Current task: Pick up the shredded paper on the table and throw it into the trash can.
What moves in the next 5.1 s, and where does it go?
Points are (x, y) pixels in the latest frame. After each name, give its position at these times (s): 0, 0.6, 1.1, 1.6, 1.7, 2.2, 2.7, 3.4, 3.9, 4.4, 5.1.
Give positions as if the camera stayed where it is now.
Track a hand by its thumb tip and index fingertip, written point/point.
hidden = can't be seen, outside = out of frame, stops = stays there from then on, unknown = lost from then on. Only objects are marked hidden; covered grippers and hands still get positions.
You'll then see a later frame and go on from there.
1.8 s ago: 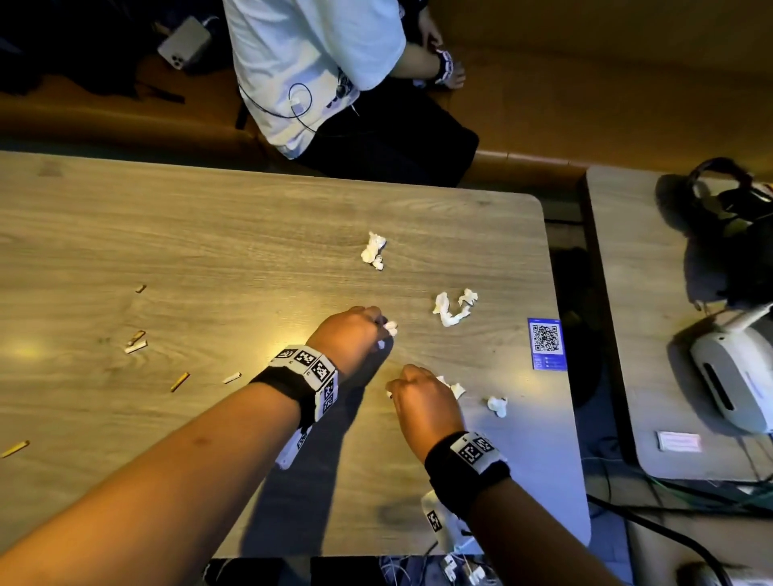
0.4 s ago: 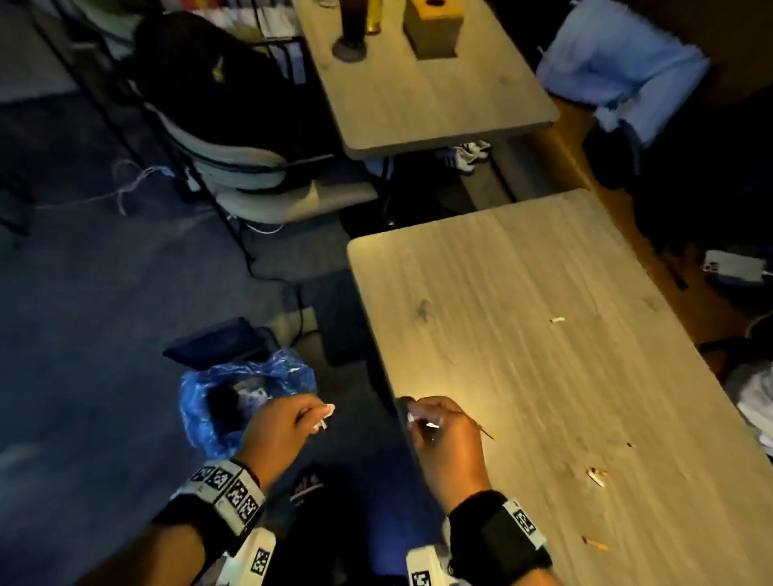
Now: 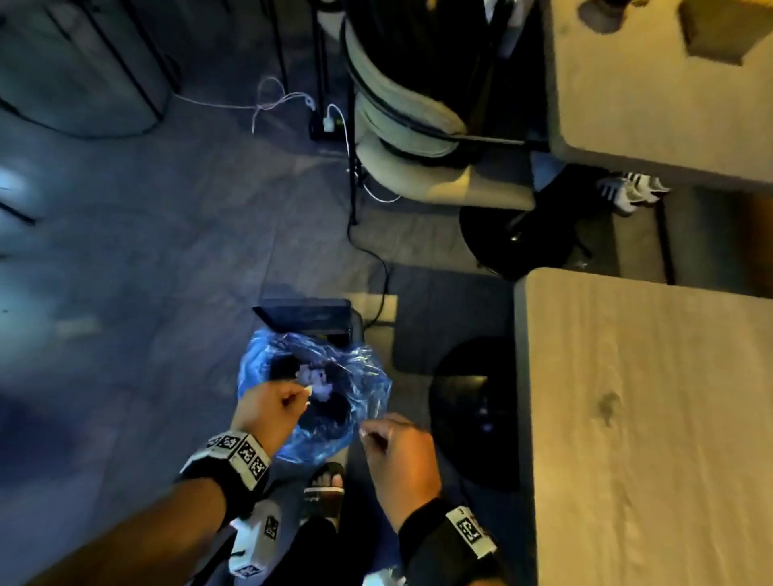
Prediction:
crumpled white paper scrap: outside outside outside outside outside outside outside outside outside outside (297, 391)
left hand: (308, 392)/(308, 400) (286, 411)/(284, 392) (339, 435)/(342, 426) outside outside outside outside outside outside outside (298, 400)/(297, 400)
right hand: (364, 438)/(353, 428) (312, 408)/(320, 385) (366, 471)/(363, 452) outside outside outside outside outside outside outside (344, 418)/(338, 412)

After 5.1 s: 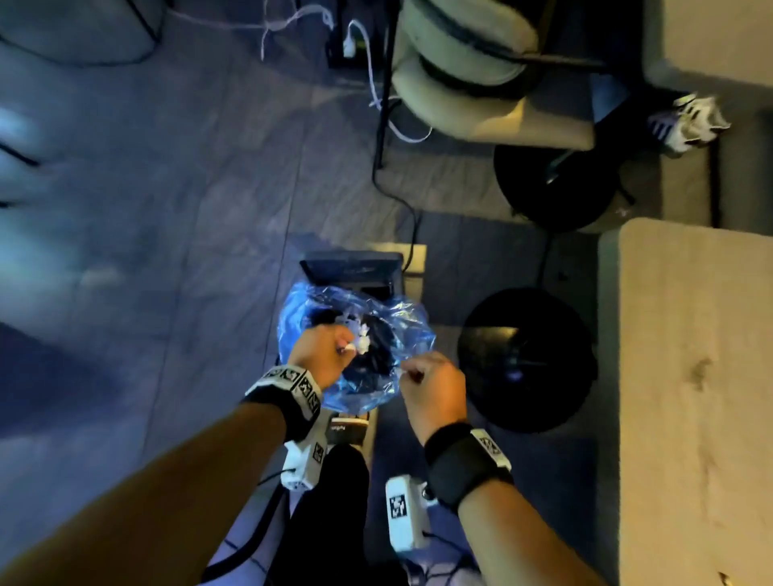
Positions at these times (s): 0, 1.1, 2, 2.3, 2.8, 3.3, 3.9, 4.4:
left hand: (352, 354)/(350, 354) (458, 412)/(456, 398) outside outside outside outside outside outside
right hand: (404, 374)/(397, 368) (489, 464)/(479, 452) outside outside outside outside outside outside

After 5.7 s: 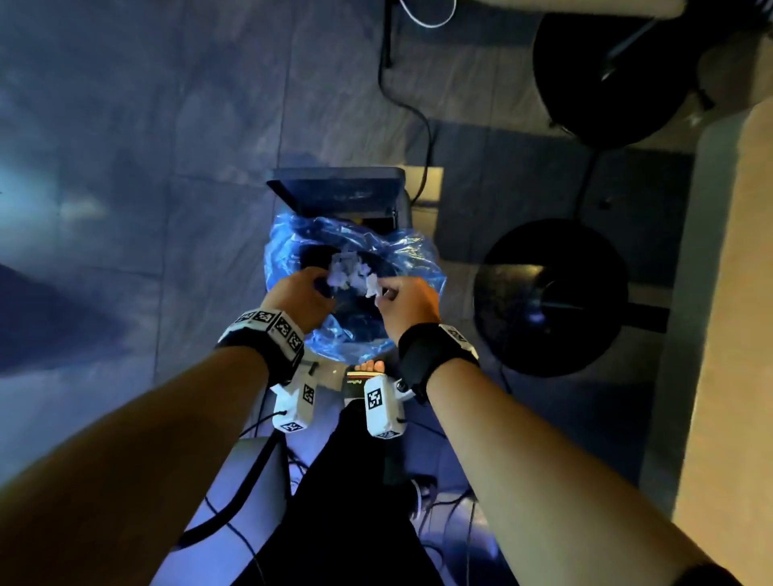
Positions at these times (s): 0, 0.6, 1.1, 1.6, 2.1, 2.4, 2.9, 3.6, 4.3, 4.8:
left hand: (336, 297)/(329, 278) (379, 343)/(377, 332) (737, 573)/(742, 574) outside outside outside outside outside outside outside
right hand: (382, 297)/(375, 286) (442, 352)/(429, 331) outside outside outside outside outside outside outside outside

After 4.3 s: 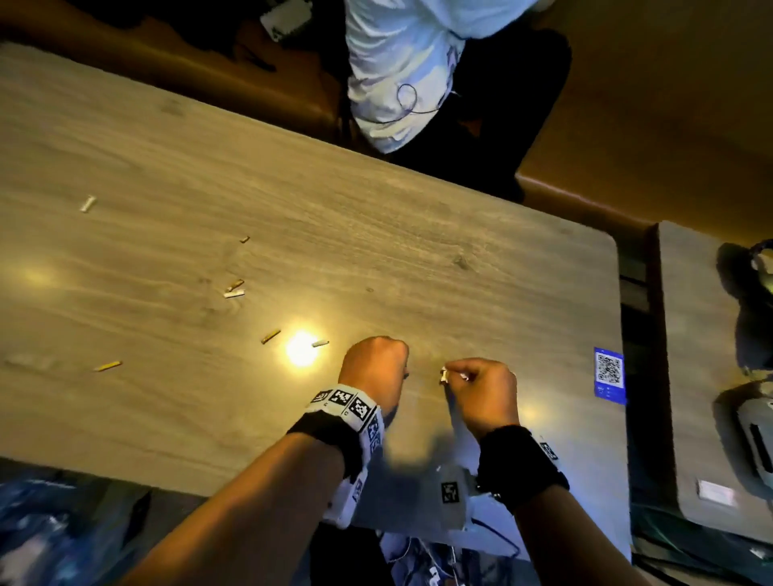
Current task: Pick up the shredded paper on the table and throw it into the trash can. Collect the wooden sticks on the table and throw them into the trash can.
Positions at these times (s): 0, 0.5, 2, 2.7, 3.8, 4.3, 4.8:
crumpled white paper wad: (446, 376) (152, 357) hidden hidden hidden hidden hidden
white wooden stick: (233, 294) (233, 294) (233, 294) (233, 294) (233, 294) (243, 279) (245, 267)
left hand: (394, 372)/(389, 371) (152, 381)/(148, 391) outside outside (127, 356)/(111, 361) (221, 258)/(211, 261) (175, 233)/(160, 228)
right hand: (447, 373)/(439, 368) (220, 351)/(210, 344) outside (11, 421)/(1, 413) (240, 297)/(242, 292) (245, 280)/(255, 286) (241, 246)/(246, 245)

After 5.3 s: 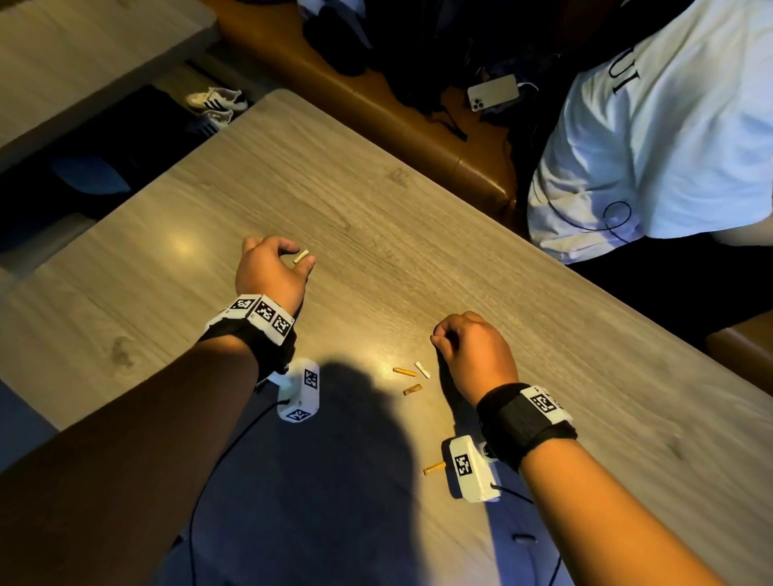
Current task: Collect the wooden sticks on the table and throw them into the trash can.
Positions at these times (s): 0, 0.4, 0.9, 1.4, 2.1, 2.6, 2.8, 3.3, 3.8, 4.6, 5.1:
pale wooden stick: (301, 256) (330, 287) (374, 332) (420, 379) stops
orange-brown wooden stick: (434, 468) (434, 468) (434, 468) (434, 468) (417, 364) (432, 371) (439, 375) stops
white wooden stick: (523, 538) (523, 538) (523, 538) (499, 512) (430, 385) (429, 390) stops
left hand: (313, 255)/(299, 252) (363, 297)/(352, 301) (421, 374)/(409, 365) (451, 497)/(428, 465) (412, 365)/(400, 366) (435, 389)/(427, 382) (523, 515)/(511, 487) (507, 512)/(502, 513) (405, 350)/(399, 353) (416, 358)/(406, 358) (415, 368)/(408, 366)
right hand: (438, 337)/(437, 342) (423, 363)/(423, 371) (515, 454)/(512, 452) (492, 511)/(495, 504) (436, 383)/(434, 393) (558, 419)/(551, 427) (590, 453)/(584, 467) (570, 494)/(556, 499) (475, 443)/(469, 444) (530, 389)/(493, 384) (531, 386)/(489, 384)

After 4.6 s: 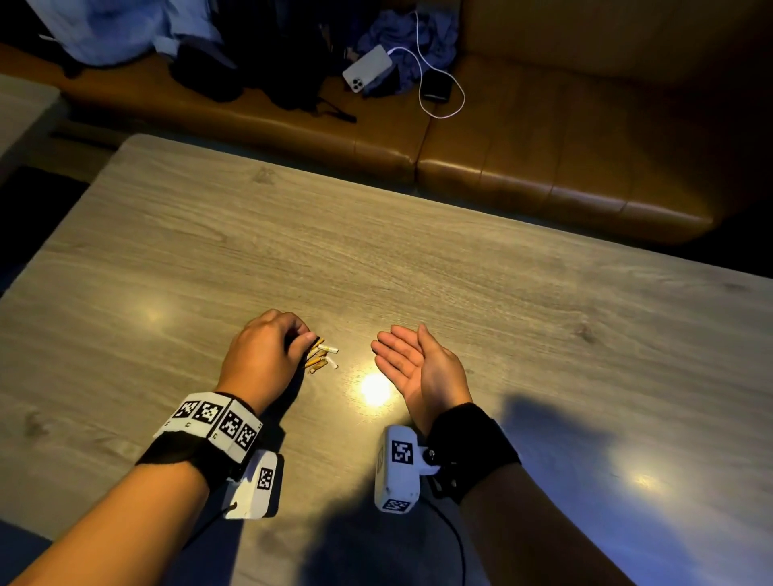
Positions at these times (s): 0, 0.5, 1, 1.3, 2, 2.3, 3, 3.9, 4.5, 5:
orange-brown wooden stick: (314, 359) (314, 359) (314, 359) (314, 359) (314, 359) (314, 359) (307, 362) (368, 360) (410, 358) (410, 358)
pale wooden stick: (313, 352) (313, 352) (313, 352) (313, 352) (313, 352) (313, 352) (300, 360) (396, 354) (408, 352) (408, 352)
orange-brown wooden stick: (318, 343) (317, 342) (307, 335) (366, 335) (418, 358) stops
orange wooden stick: hidden hidden (303, 339) (362, 339) (405, 357) stops
left hand: (313, 335)/(305, 339) (318, 345)/(308, 345) (307, 334)/(298, 340) (363, 339)/(358, 344) (331, 355)/(317, 341) (308, 363)/(295, 348) (295, 363)/(291, 354) (392, 356)/(386, 353) (324, 387)/(308, 370) (320, 366)/(318, 368)

